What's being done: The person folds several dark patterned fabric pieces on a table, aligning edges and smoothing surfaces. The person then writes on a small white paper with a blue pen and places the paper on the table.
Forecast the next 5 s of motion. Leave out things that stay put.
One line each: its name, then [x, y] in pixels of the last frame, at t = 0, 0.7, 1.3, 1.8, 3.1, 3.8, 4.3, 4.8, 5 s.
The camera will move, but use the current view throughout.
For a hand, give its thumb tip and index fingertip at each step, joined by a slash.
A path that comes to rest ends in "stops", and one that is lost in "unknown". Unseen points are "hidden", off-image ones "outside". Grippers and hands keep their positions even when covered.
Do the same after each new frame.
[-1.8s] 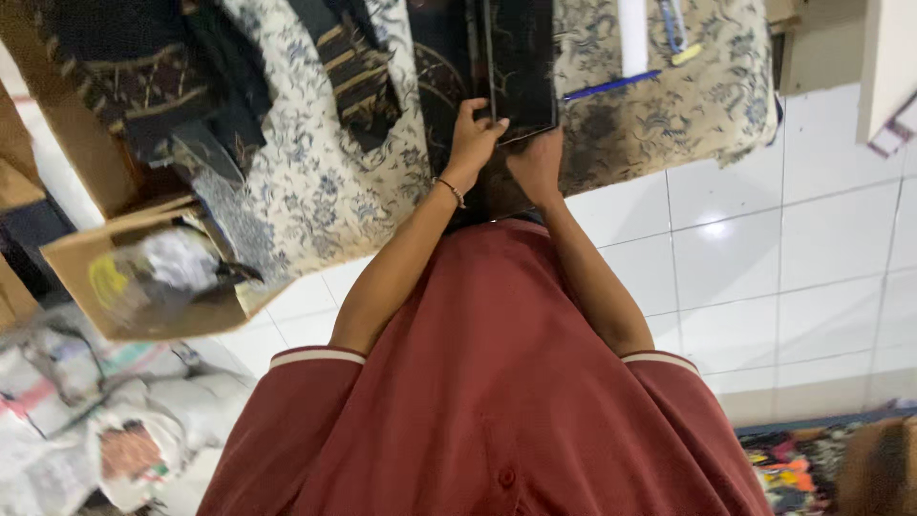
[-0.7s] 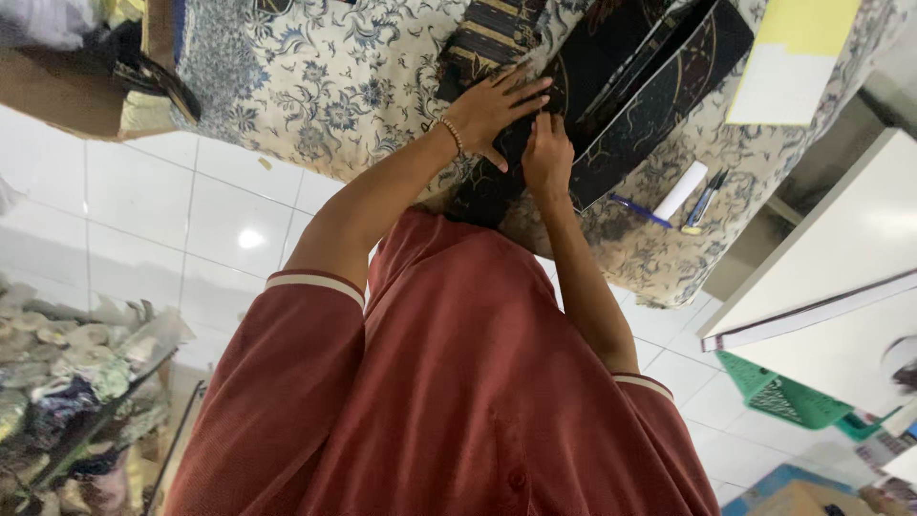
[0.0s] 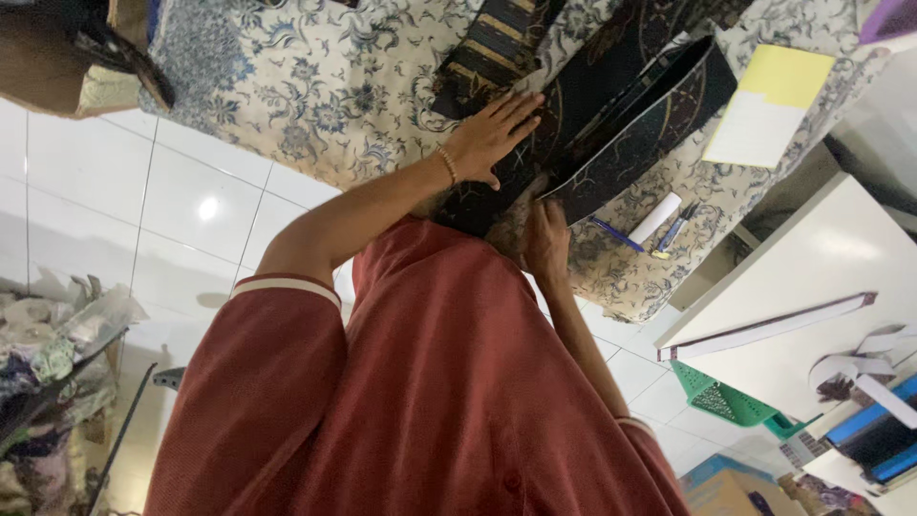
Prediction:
black fabric strip with curved gold pattern: [562, 115] [588, 97] [687, 309] [764, 307] [498, 52] [485, 45] stops
long black patterned fabric strip: hidden hidden outside outside outside outside outside [601, 101] [564, 133]
left hand: [501, 189]/[539, 118] [577, 109]/[558, 91] [670, 335]/[710, 310] [769, 313]/[769, 289] outside [557, 1]/outside [531, 85]/[535, 37] [518, 102]/[517, 74] [524, 137]/[513, 107]
right hand: [534, 217]/[534, 203] [585, 219]/[600, 214] [816, 227]/[701, 142] [796, 269]/[683, 153] [462, 143]/[499, 131] outside outside [597, 113]/[614, 113] [534, 157]/[559, 150]

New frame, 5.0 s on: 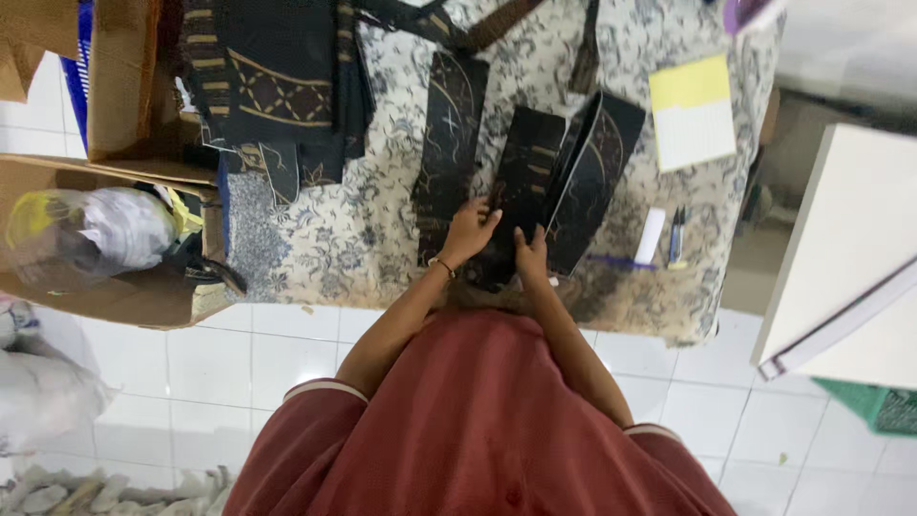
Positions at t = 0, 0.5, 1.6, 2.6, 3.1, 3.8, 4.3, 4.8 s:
long black patterned fabric strip: [520, 193] [523, 202] [556, 91] [538, 210] [508, 289] stops
black fabric stack with brown leaf pattern: hidden hidden [565, 75] [540, 178] [528, 236] [517, 247] stops
left hand: [499, 210]/[487, 194] [509, 213]/[492, 187] [523, 191]/[498, 165] [475, 314]/[480, 308] [473, 300]/[481, 291] [474, 293]/[483, 282] [478, 283]/[479, 272] [469, 306]/[478, 298]
right hand: [517, 224]/[540, 215] [501, 244]/[519, 231] outside [510, 260]/[517, 254] [485, 323]/[488, 311] [511, 303]/[511, 302] [477, 320]/[480, 318] [491, 312]/[494, 307]

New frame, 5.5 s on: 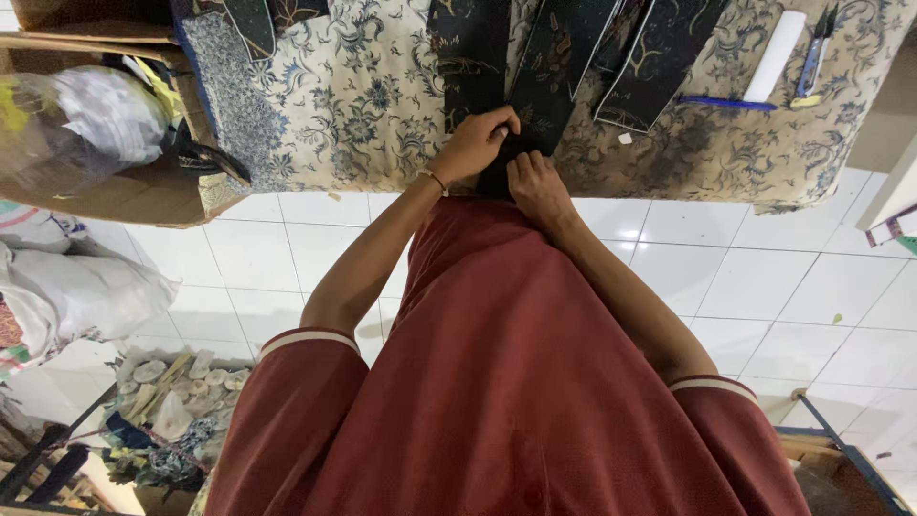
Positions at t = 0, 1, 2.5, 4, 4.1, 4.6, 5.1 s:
left hand: [506, 128]/[513, 129] [513, 145]/[510, 128] [510, 131]/[509, 132] [500, 138]/[516, 140] [499, 150]/[514, 146] [513, 124]/[493, 115] [496, 136]/[513, 141]
right hand: [520, 175]/[520, 174] [556, 143]/[557, 140] [522, 191]/[520, 184] [530, 182]/[532, 175] [534, 172]/[536, 163] [514, 187]/[515, 168] [529, 178]/[528, 178]

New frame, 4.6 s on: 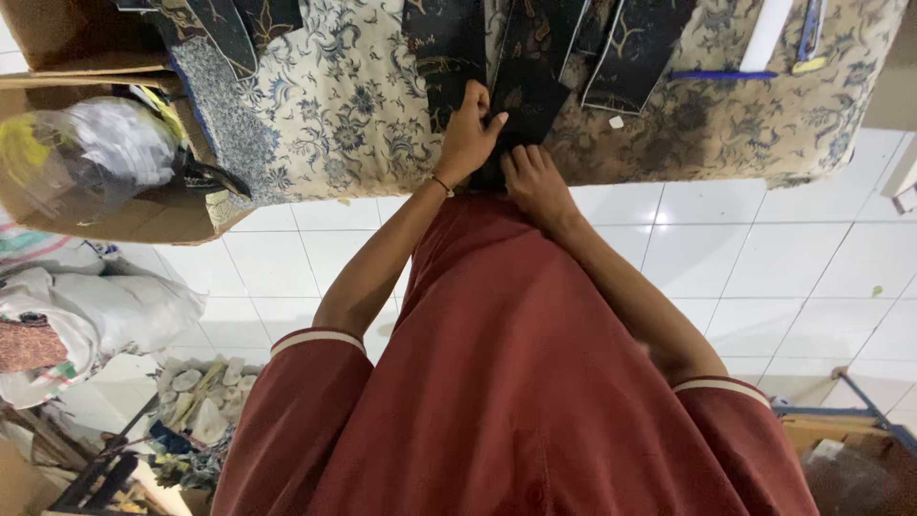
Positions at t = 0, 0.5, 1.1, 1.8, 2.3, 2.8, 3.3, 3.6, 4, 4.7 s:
left hand: [506, 112]/[486, 105] [490, 126]/[508, 130] [504, 143]/[506, 128] [497, 117]/[502, 118] [517, 121]/[504, 98] [509, 111]/[505, 114] [518, 127]/[511, 109] [512, 112]/[497, 103] [500, 123]/[505, 124] [507, 109]/[486, 103]
right hand: [511, 178]/[511, 158] [526, 168]/[525, 168] [543, 150]/[534, 145] [513, 175]/[514, 165] [558, 124]/[558, 122] [517, 174]/[517, 169] [563, 118]/[560, 117] [516, 171]/[516, 163] [518, 176]/[516, 171] [502, 182]/[509, 160]

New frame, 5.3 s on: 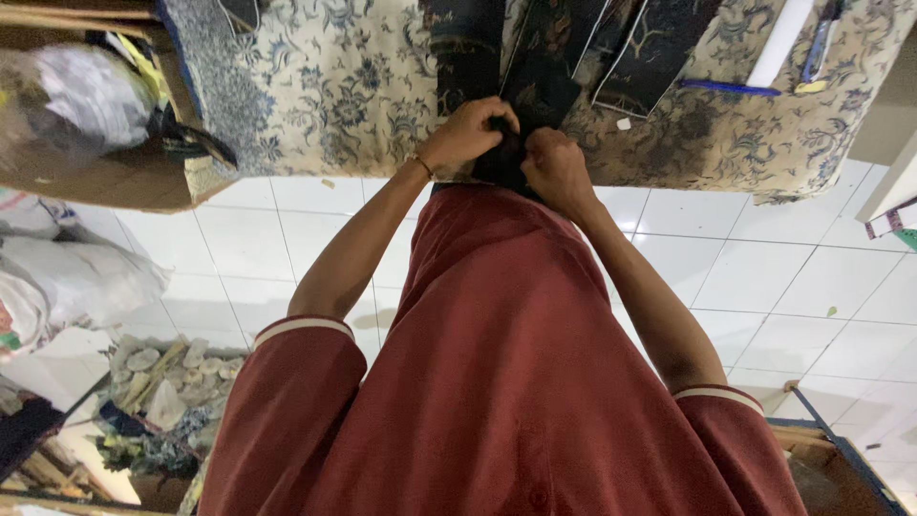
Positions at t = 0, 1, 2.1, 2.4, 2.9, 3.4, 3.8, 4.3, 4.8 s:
black fabric stack with brown leaf pattern: [549, 54] [552, 41] [554, 50] [552, 43] [554, 48] [554, 46] [559, 41] [562, 41] [554, 43]
left hand: [496, 133]/[511, 130] [498, 108]/[509, 117] [501, 108]/[517, 115] [518, 117]/[512, 108] [513, 108]/[504, 100] [504, 126]/[519, 118] [520, 118]/[502, 113] [517, 112]/[504, 100] [521, 132]/[497, 113]
right hand: [533, 157]/[534, 149] [529, 156]/[531, 149] [530, 162]/[527, 152] [558, 125]/[559, 118] [518, 172]/[518, 159] [543, 156]/[544, 146] [541, 155]/[546, 147] [527, 165]/[527, 160] [551, 134]/[554, 126]

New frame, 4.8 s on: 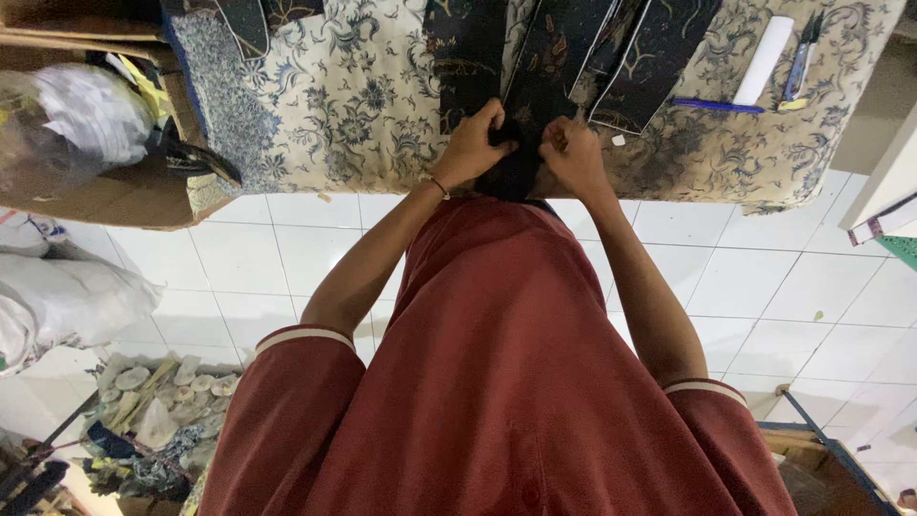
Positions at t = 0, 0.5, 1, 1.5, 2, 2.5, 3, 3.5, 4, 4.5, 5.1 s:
black fabric stack with brown leaf pattern: [550, 60] [558, 45] outside outside hidden outside outside outside outside stops
small white chalk piece: [618, 139] [618, 139] [618, 139] [618, 139] [618, 139] [618, 139] [618, 139] [618, 139] [618, 139] [640, 101] hidden
left hand: [519, 145]/[495, 127] [525, 128]/[511, 95] [496, 87]/[493, 63] outside unknown
right hand: [548, 147]/[551, 139] [565, 121]/[581, 98] [539, 125]/[538, 80] [478, 169]/[459, 138] [457, 153]/outside [672, 121]/outside [705, 88]/[669, 38] [629, 109]/[631, 122] [657, 107]/[666, 91] [626, 116]/[629, 107] [572, 38]/[574, 37]

